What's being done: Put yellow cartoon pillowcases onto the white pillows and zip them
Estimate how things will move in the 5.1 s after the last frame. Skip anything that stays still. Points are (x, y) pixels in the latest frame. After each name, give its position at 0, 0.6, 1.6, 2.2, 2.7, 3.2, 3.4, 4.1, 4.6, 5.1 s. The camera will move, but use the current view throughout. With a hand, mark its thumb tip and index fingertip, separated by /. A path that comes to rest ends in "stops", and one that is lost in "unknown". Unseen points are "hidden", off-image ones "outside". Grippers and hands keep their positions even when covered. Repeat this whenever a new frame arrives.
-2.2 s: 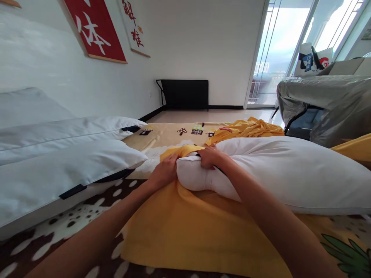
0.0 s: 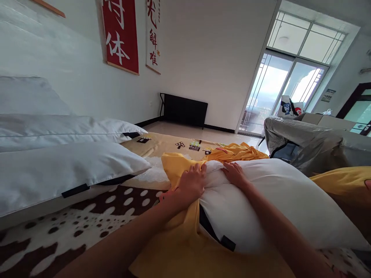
white pillow: (272, 201) (290, 202) (283, 214) (283, 223) (300, 204) (292, 209) (289, 211) (289, 220) (290, 205) (287, 202)
yellow cartoon pillowcase: (180, 216) (176, 214) (181, 189) (176, 195) (195, 179) (198, 181) (192, 183) (190, 177) (199, 180) (199, 210)
left hand: (199, 181)/(203, 170) (199, 156)/(200, 154) (220, 173)/(223, 171) (227, 153)/(227, 150) (253, 164)/(255, 161) (258, 170)/(254, 170) (245, 165)/(241, 171) (245, 152)/(243, 155) (233, 177)/(237, 173) (212, 184)/(214, 181)
right hand: (222, 168)/(223, 169) (223, 183)/(218, 179) (247, 166)/(243, 148) (243, 186)/(237, 172) (248, 173)/(246, 172) unknown

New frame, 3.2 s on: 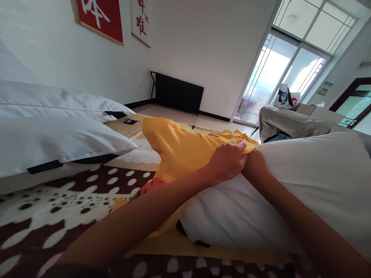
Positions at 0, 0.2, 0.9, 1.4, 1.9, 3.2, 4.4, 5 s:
white pillow: (273, 190) (270, 191) (269, 199) (272, 187) (270, 184) (273, 188) (268, 181) (264, 185)
yellow cartoon pillowcase: (183, 162) (176, 164) (176, 159) (185, 162) (185, 191) (187, 185) (188, 174) (194, 192)
left hand: (245, 152)/(242, 153) (233, 147)/(229, 154) (234, 136)/(233, 139) (220, 160)/(224, 157) (200, 167)/(202, 164) (206, 154)/(207, 152) (235, 187)/(234, 187) (224, 176)/(220, 179)

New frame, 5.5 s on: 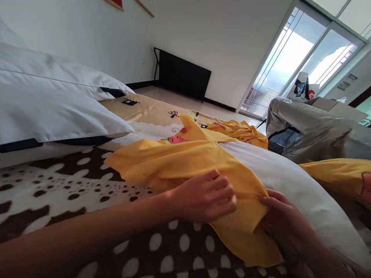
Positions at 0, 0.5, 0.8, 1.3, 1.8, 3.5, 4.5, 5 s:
white pillow: (290, 189) (290, 191) (290, 192) (298, 196) (281, 199) (285, 194) (249, 159) (249, 159)
yellow cartoon pillowcase: (200, 170) (198, 175) (195, 177) (183, 161) (168, 178) (219, 127) (197, 149) (197, 152)
left hand: (228, 201)/(233, 195) (202, 225)/(204, 223) (207, 223)/(202, 224) (259, 220)/(251, 218) (249, 248)/(239, 244) (180, 114)/(182, 106) (162, 136)/(161, 143) (160, 145)/(156, 148)
right hand: (258, 199)/(252, 194) (258, 222)/(242, 200) (254, 210)/(247, 199) (241, 180)/(234, 187) (223, 209)/(219, 206) (262, 117)/(262, 122) (173, 151)/(173, 151) (167, 157)/(162, 155)

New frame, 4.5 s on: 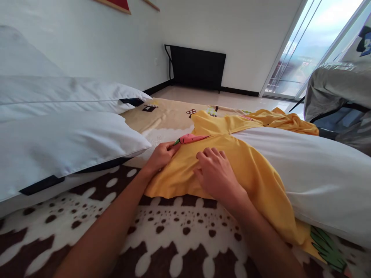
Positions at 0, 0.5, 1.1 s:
left hand: (183, 145)/(182, 152) (181, 157)/(178, 159) (175, 161)/(175, 168)
right hand: (197, 168)/(198, 165) (191, 174)/(185, 171) (188, 173)/(185, 170)

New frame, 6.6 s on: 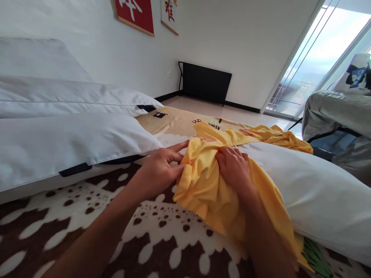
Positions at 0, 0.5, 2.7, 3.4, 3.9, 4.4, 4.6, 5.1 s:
white pillow: (310, 185) (310, 185) (310, 185) (310, 185) (310, 185) (287, 206) (291, 206) (284, 197)
yellow cartoon pillowcase: (223, 181) (221, 178) hidden (210, 166) (210, 166) (204, 175) (207, 171) (198, 172)
left hand: (188, 168)/(191, 174) (180, 144)/(184, 142) unknown
right hand: (219, 155)/(216, 153) (229, 151)/(226, 152) (262, 190)/(256, 189) (240, 145)/(247, 148) (238, 143)/(241, 150) (231, 151)/(235, 157) (233, 146)/(235, 150) (254, 149)/(260, 147)

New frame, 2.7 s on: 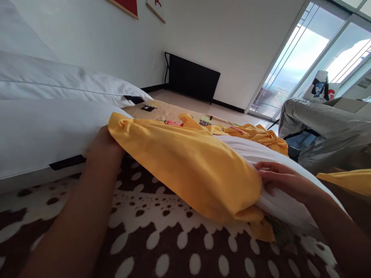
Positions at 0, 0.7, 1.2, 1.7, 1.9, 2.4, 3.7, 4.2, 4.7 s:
white pillow: (278, 178) (278, 178) (278, 178) (274, 187) (276, 187) (268, 184) (306, 167) (314, 171) (269, 166)
yellow cartoon pillowcase: hidden (208, 158) (209, 159) (205, 166) (208, 162) (201, 163) (196, 119) (195, 119) (190, 122)
right hand: (259, 173)/(252, 174) (236, 139)/(242, 143) (235, 138)/(237, 144) (229, 145)/(231, 150) (230, 141)/(231, 144) (245, 144)/(249, 143) (276, 175)/(278, 188) (264, 172)/(272, 191) (252, 104)/(251, 118)

